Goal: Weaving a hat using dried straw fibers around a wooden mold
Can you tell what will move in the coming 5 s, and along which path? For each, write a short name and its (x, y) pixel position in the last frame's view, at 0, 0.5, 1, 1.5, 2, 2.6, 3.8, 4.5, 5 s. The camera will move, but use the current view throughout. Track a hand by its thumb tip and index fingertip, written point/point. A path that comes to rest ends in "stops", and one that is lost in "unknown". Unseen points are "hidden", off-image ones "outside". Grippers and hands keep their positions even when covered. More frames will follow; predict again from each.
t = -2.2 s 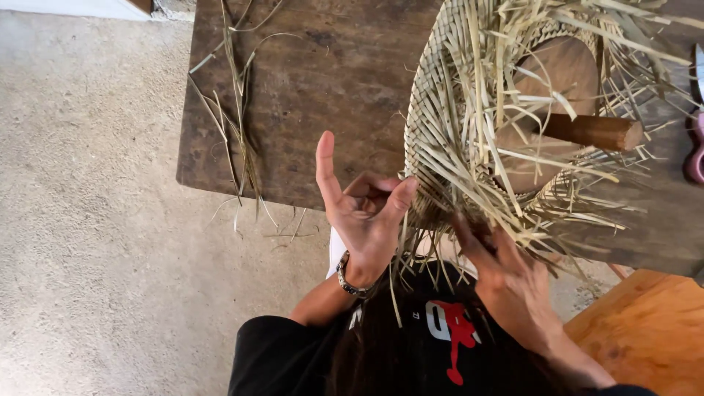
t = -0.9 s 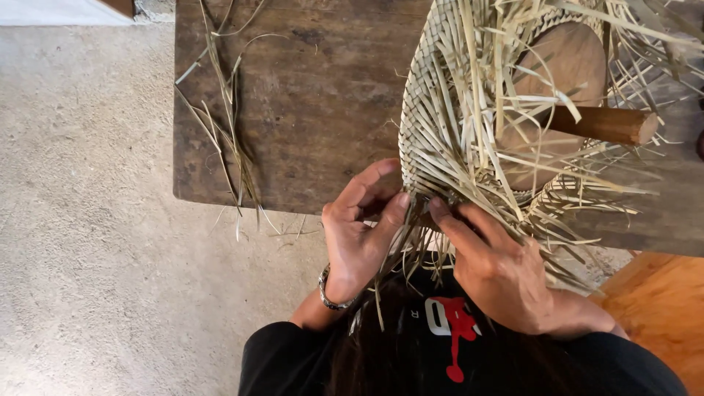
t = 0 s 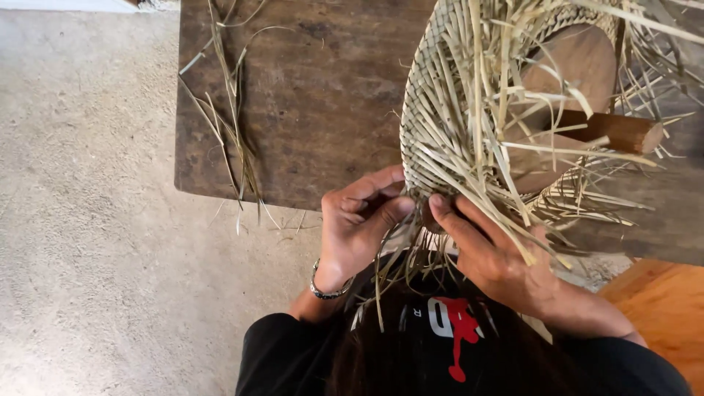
woven straw hat on wooden mold: (524, 101) (526, 98) (524, 97) (522, 101) (520, 101) (514, 102) (525, 103) (521, 111) (519, 117)
left hand: (423, 201)/(414, 169) (418, 200)/(413, 171) (418, 200)/(412, 175) (409, 206)/(410, 180) (363, 248)/(370, 254) (379, 180)/(381, 188) (401, 195)/(381, 147) (397, 194)/(316, 145) (398, 196)/(373, 151)
right hand: (459, 220)/(437, 204) (456, 203)/(430, 199) (455, 220)/(429, 210) (432, 210)/(424, 205) (422, 206)/(416, 205) (424, 209)/(415, 205) (448, 220)/(429, 200) (500, 261)/(438, 218) (620, 308)/(606, 312)

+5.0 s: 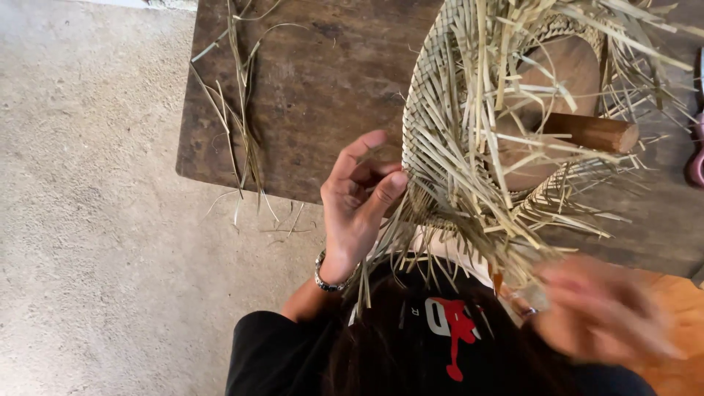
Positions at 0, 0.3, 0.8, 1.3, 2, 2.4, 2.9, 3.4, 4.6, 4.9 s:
woven straw hat on wooden mold: (519, 108) (517, 105) (513, 104) (507, 97) (507, 98) (507, 99) (514, 100) (509, 90) (506, 97) (502, 98)
left hand: (403, 178)/(381, 137) (401, 182)/(394, 151) (413, 180)/(401, 154) (408, 182)/(403, 161) (408, 180)/(405, 162) (398, 182)/(402, 165) (391, 188)/(394, 174) (384, 194)/(382, 168) (386, 200)/(374, 182) (399, 183)/(375, 149)
right hand: (605, 302)/(593, 306) (453, 219)/(431, 194) (443, 202)/(427, 198) (451, 205)/(419, 194) (448, 213)/(422, 197) (437, 199)/(424, 189) (456, 199)/(430, 194) (436, 214)/(421, 194) (416, 197)/(407, 190) (415, 199)/(411, 195)

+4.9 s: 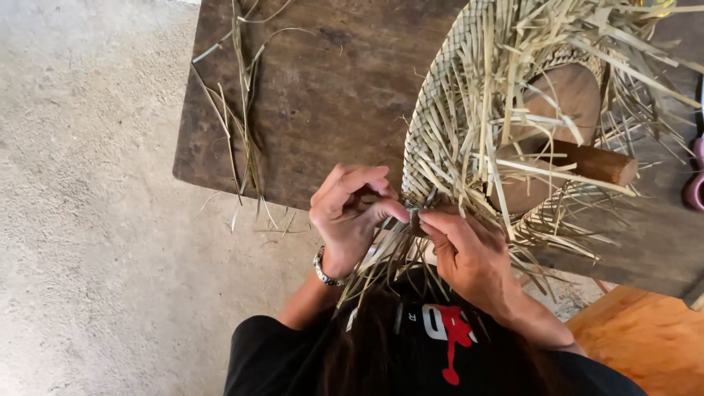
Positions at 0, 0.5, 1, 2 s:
left hand: (407, 205)/(384, 170) (411, 213)/(354, 143) (419, 194)/(357, 126) (407, 206)/(340, 139)
right hand: (422, 220)/(417, 216) (425, 221)/(418, 218) (439, 225)/(425, 221) (456, 251)/(420, 207)

